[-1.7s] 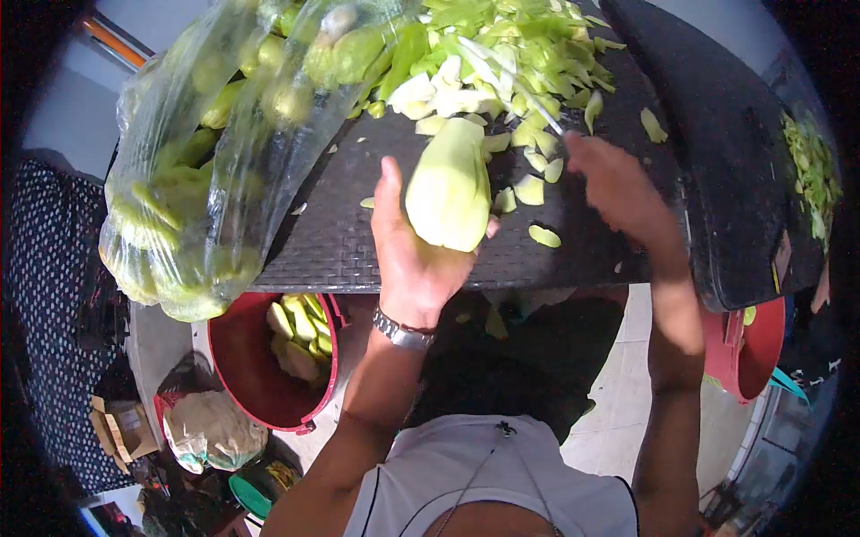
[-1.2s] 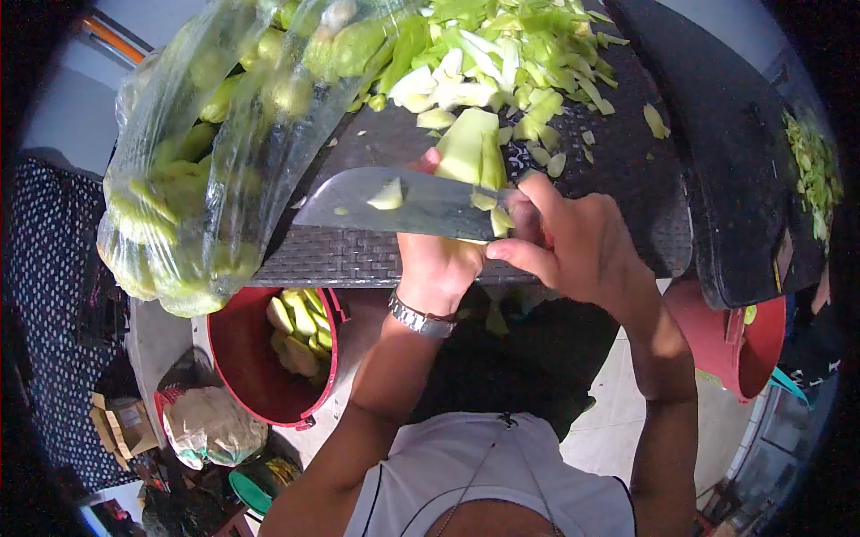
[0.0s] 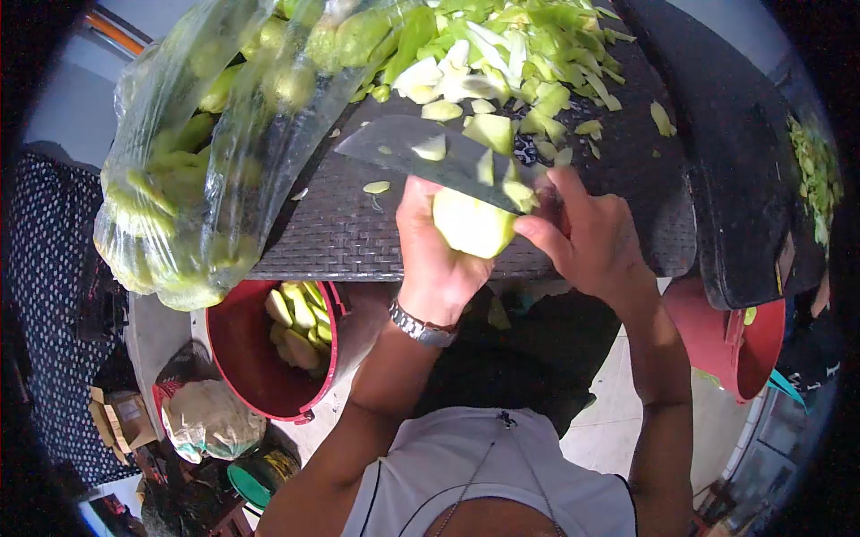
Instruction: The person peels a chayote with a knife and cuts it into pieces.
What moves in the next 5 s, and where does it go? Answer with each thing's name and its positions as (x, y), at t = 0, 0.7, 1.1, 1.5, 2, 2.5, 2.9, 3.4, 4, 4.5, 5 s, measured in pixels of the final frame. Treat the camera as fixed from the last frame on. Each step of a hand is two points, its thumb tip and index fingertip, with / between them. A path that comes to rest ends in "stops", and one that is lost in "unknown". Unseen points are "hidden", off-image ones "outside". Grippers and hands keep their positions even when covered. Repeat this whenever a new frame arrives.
large knife with red handle: (457, 161) (449, 207) (441, 237) (460, 209) (471, 188) (530, 102) (509, 120) (444, 231) (446, 239) (459, 214) (471, 177)
peeled chayote: (478, 195) (479, 167) (485, 174) (477, 176) (488, 190) (489, 190) (486, 197) (486, 164) (486, 174) (478, 162) (486, 181)
left hand: (406, 160)/(470, 133) (424, 144)/(485, 138) (438, 144)/(506, 155) (433, 150)/(495, 146) (440, 163)/(478, 144) (443, 157)/(500, 140) (446, 164)/(484, 143) (444, 136)/(513, 148) (443, 141)/(511, 149) (435, 140)/(491, 133) (442, 148)/(489, 140)
right hand: (510, 239)/(547, 200) (515, 253)/(545, 211) (495, 284)/(531, 224) (513, 261)/(555, 212) (529, 243)/(561, 203) (566, 162)/(588, 149) (553, 169)/(579, 156) (502, 271)/(534, 220) (508, 268)/(534, 215) (533, 242)/(554, 199) (539, 222)/(556, 184)

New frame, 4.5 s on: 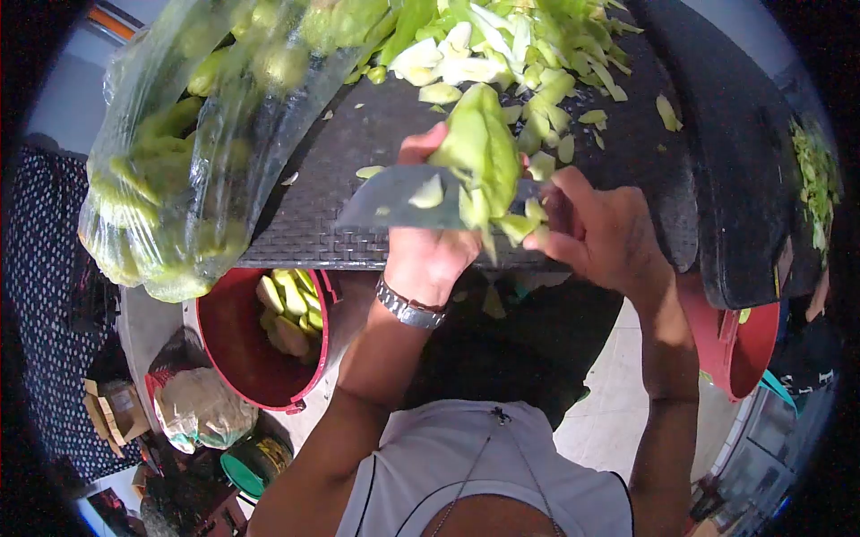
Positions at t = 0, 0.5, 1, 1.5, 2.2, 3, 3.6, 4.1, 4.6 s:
large knife with red handle: (457, 201) (471, 162) (551, 78) (439, 204) (460, 191) (462, 195) (494, 155) (460, 197) (457, 235)
peeled chayote: (478, 148) (487, 168) (476, 168) (486, 149) (487, 156) (494, 161) (491, 193) (482, 146) (491, 160)
left hand: (434, 123)/(493, 117) (441, 132)/(491, 125) (440, 125)/(501, 129) (445, 116)/(501, 122) (441, 143)/(485, 137) (442, 141)/(505, 138) (435, 159)/(502, 156) (426, 129)/(478, 120) (437, 145)/(519, 146)
right hand: (534, 234)/(557, 189) (541, 212)/(560, 174) (580, 147)/(593, 119) (509, 253)/(539, 202) (528, 247)/(560, 206) (538, 243)/(562, 194) (565, 200)/(582, 165) (532, 251)/(557, 213) (524, 280)/(557, 213)

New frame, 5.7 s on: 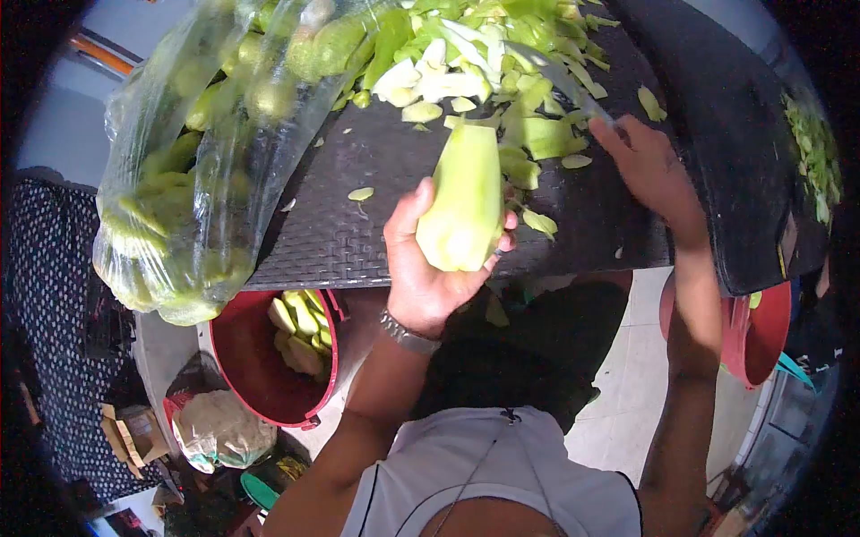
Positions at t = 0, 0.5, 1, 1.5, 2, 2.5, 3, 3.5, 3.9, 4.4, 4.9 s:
large knife with red handle: (575, 91) (575, 98) (602, 133) (603, 131) (604, 128) outside (526, 46) (622, 50) (499, 147) (482, 167) (484, 144)
peeled chayote: (462, 201) (455, 221) (388, 201) (356, 233) (384, 209) (398, 233) (404, 226) (444, 192) (452, 175) (463, 180) (488, 207)
pile of chayote peels: (494, 60) (494, 60) (477, 58) (457, 32) (481, 38) stops
left hand: (418, 179)/(486, 162) (471, 235)/(451, 185) (366, 192)/(375, 171) (319, 224)/(350, 202) (328, 199)/(372, 174) (353, 210)/(402, 190) (352, 192)/(411, 186) (406, 153)/(440, 147) (407, 133)/(433, 123) (422, 138)/(444, 131) (425, 148)/(457, 151)
right hand: (604, 144)/(595, 131) (601, 160)/(610, 129) (495, 240)/(491, 181) outside (621, 194)/(647, 183) outside/(569, 5) (551, 69)/(545, 100) (639, 113)/(621, 110) (533, 224)/(508, 220) (549, 233)/(504, 196) (499, 249)/(496, 223)

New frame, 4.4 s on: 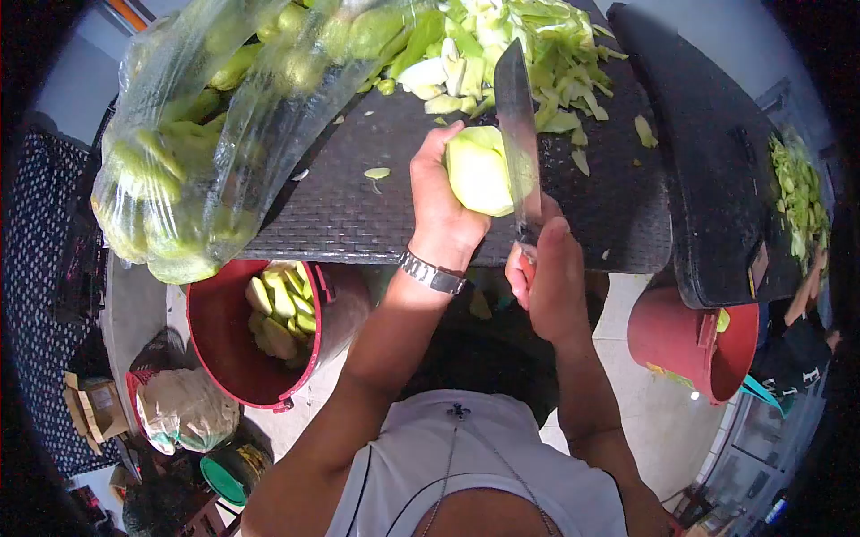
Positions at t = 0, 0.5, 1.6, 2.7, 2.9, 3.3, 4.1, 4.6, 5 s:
large knife with red handle: (520, 154) (511, 140) (499, 152) (577, 173) (600, 162) (570, 110) (451, 199) (449, 189) (451, 110)
peeled chayote: (484, 170) (500, 198) (503, 184) (472, 207) (494, 203) (483, 155) (481, 164) (484, 167) (449, 157)
left hand: (452, 128)/(474, 125) (452, 138)/(480, 145) (516, 191)/(509, 138) (481, 229)/(449, 164) (504, 218)/(487, 179) (463, 129)/(487, 123) (440, 137)/(472, 132) (436, 145)/(463, 138) (420, 124)/(436, 114)
right hand: (566, 215)/(518, 188) (510, 233)/(504, 214) (567, 217)/(556, 166) (595, 216)/(573, 232) (607, 194)/(582, 203) (537, 171)/(568, 162) (480, 254)/(534, 162) (484, 239)/(529, 165) (474, 163)/(502, 144)

